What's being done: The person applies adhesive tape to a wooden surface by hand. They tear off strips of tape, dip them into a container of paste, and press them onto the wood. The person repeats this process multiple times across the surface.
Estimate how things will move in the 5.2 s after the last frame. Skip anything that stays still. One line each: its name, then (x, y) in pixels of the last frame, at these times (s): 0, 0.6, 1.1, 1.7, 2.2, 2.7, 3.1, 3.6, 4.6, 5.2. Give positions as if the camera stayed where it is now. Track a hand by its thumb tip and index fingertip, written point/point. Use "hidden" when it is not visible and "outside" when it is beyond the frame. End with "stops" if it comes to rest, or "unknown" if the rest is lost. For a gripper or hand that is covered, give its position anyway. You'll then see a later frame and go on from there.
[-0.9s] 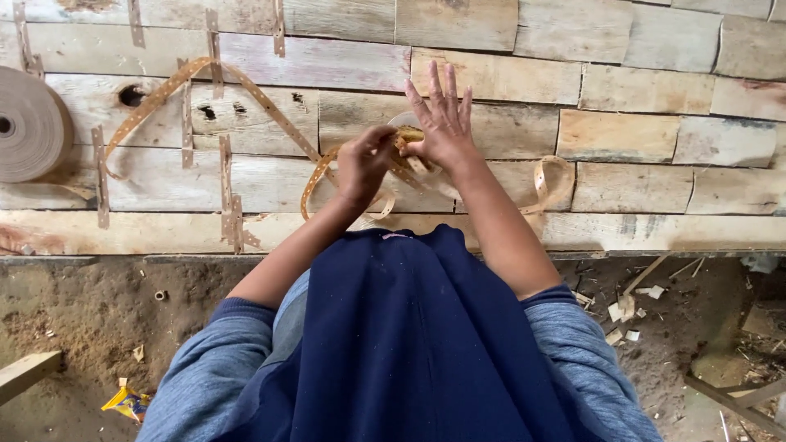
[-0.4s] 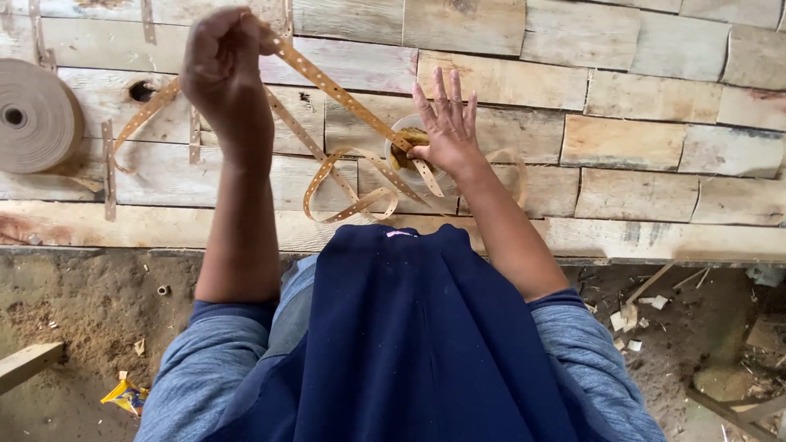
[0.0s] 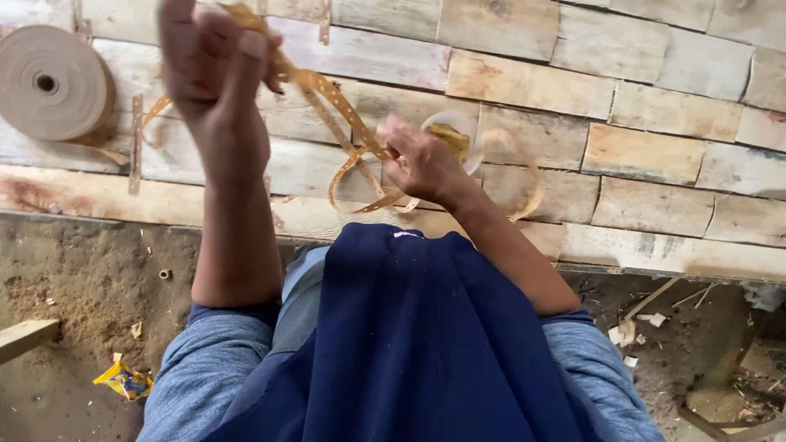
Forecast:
long perforated brown tape strip: (344, 113) (254, 159) (141, 161) (164, 146) (267, 154) (282, 135) (286, 126) (311, 142) (353, 131) (351, 133)
left hand: (255, 32)/outside (152, 110)/(122, 72) outside (51, 111)/outside (53, 54)/(57, 60) (253, 41)/(254, 43) (312, 75)/(320, 40) (298, 41)/(308, 32) (360, 65)/(360, 62) (353, 67)/(360, 66)
right hand: (392, 165)/(380, 140) (319, 183)/(318, 180) (247, 156)/(223, 145) (241, 143)/(213, 135) (303, 189)/(294, 173) (262, 211)/(243, 212) (249, 188)/(279, 211) (317, 168)/(306, 171) (351, 150)/(340, 161) (349, 145)/(337, 156)

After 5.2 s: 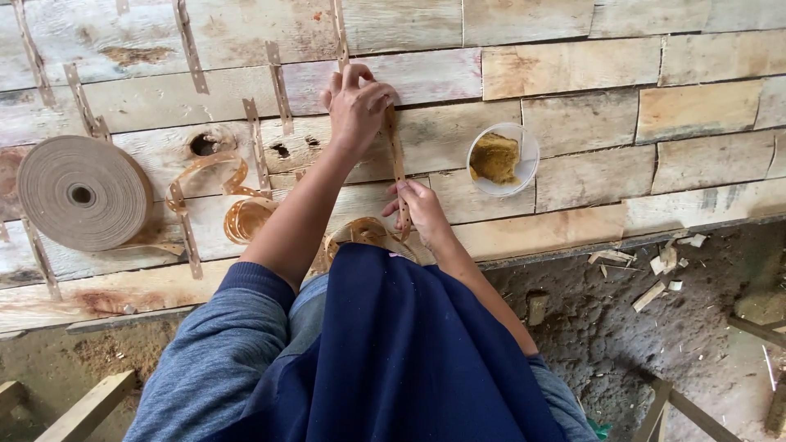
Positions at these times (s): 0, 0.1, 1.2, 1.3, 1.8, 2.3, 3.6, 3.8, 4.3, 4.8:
long perforated brown tape strip: (398, 166) (398, 166) (399, 173) (398, 173) (399, 176) (399, 178) (402, 190) (403, 190) (387, 206) (397, 209)
left hand: (384, 95)/(392, 93) (382, 96)/(393, 92) (398, 132)/(399, 98) (399, 134)/(399, 98) (400, 139)/(400, 99) (389, 146)/(398, 99) (405, 186)/(408, 131) (405, 196)/(408, 132) (388, 185)/(408, 135) (406, 192)/(407, 131)
right hand: (400, 181)/(389, 193) (399, 180)/(389, 192) (398, 179)/(387, 191) (399, 180)/(386, 191) (399, 183)/(391, 203) (394, 184)/(391, 211) (401, 195)/(392, 208) (402, 196)/(395, 213) (386, 172)/(387, 185) (389, 121)/(429, 85)

